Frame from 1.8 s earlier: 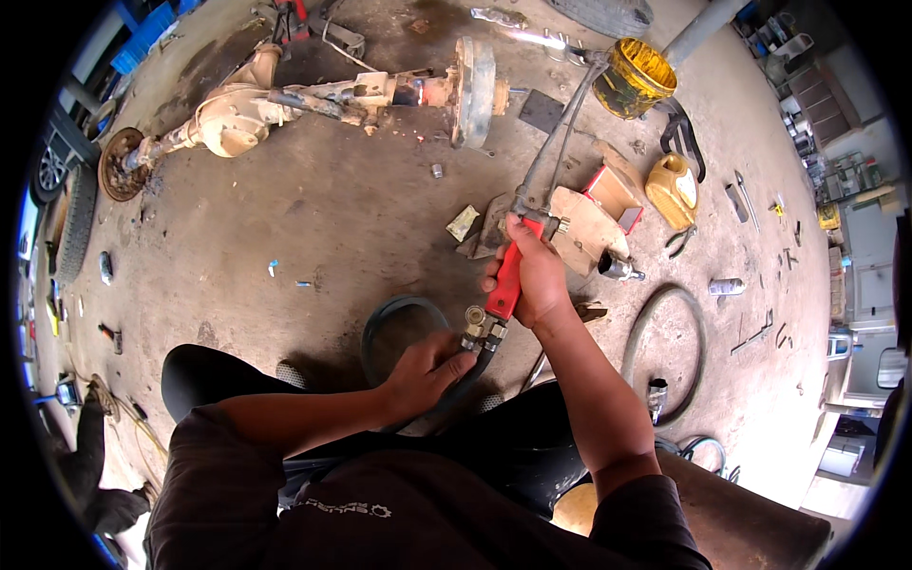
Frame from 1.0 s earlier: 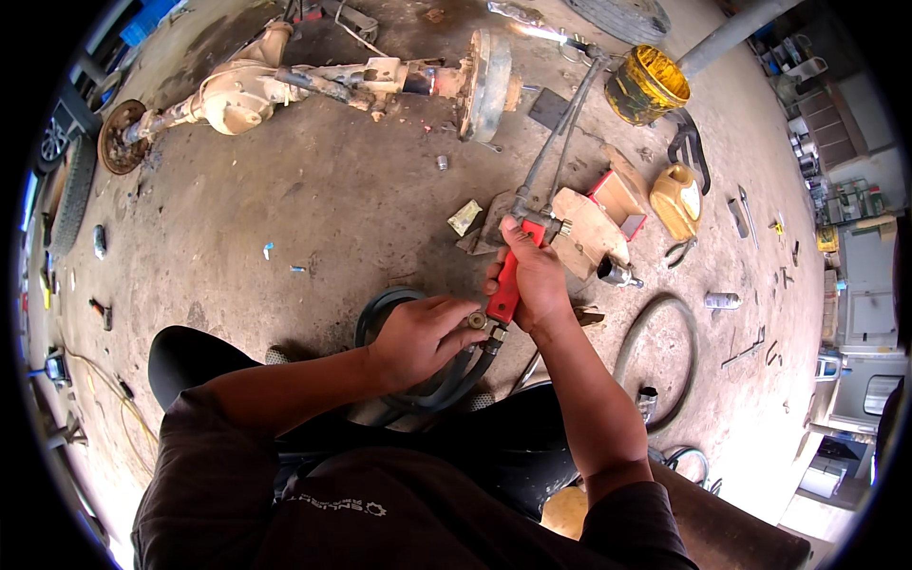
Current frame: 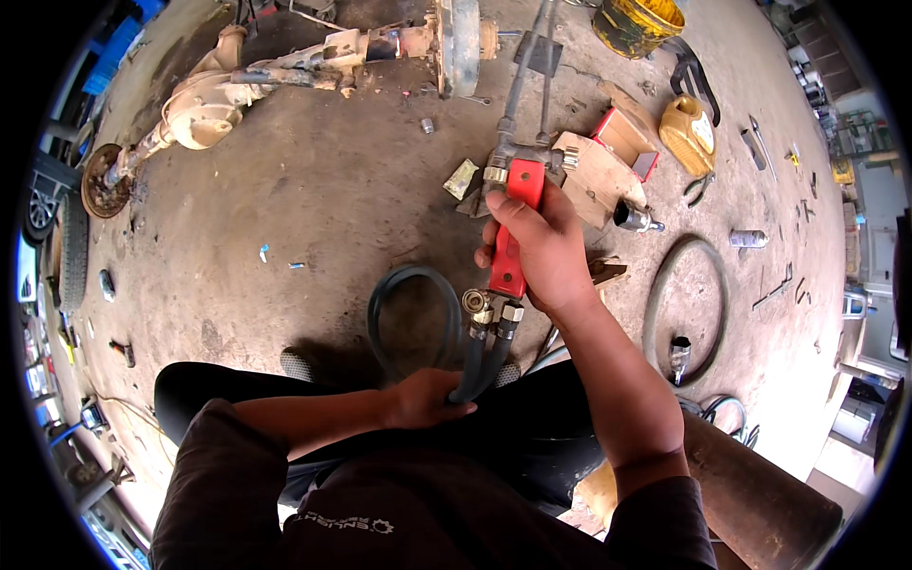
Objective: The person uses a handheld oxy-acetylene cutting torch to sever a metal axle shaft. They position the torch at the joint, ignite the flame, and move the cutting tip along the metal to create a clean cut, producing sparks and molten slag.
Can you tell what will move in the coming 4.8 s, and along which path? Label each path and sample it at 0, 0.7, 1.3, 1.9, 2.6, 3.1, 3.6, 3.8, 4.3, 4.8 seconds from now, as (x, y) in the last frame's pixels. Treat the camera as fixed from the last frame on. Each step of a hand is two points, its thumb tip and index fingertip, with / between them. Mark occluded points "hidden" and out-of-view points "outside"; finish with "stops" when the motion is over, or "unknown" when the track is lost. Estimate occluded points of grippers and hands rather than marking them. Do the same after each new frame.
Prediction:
red-handled cutting torch: (526, 162) outside outside (280, 65) (320, 67) (327, 72) stops
black twin gas hoses: (467, 388) (661, 354) (262, 369) (283, 377) (351, 379) (368, 381) (368, 376) (369, 380) (372, 373) (377, 372)
left hand: (475, 410)/(461, 404) (655, 404)/(643, 394) (187, 374)/(235, 307) (249, 62)/(256, 58) (303, 47)/(316, 54) (315, 49)/(326, 53) stops
right hand: (495, 193)/(498, 188) (462, 48)/(469, 24) (304, 16)/outside (298, 80)/(322, 78) (327, 99)/(349, 87) (325, 107)/(348, 95) (328, 110)/(346, 98) (332, 109)/(349, 97) (330, 108)/(351, 96) (335, 101)/(355, 87)

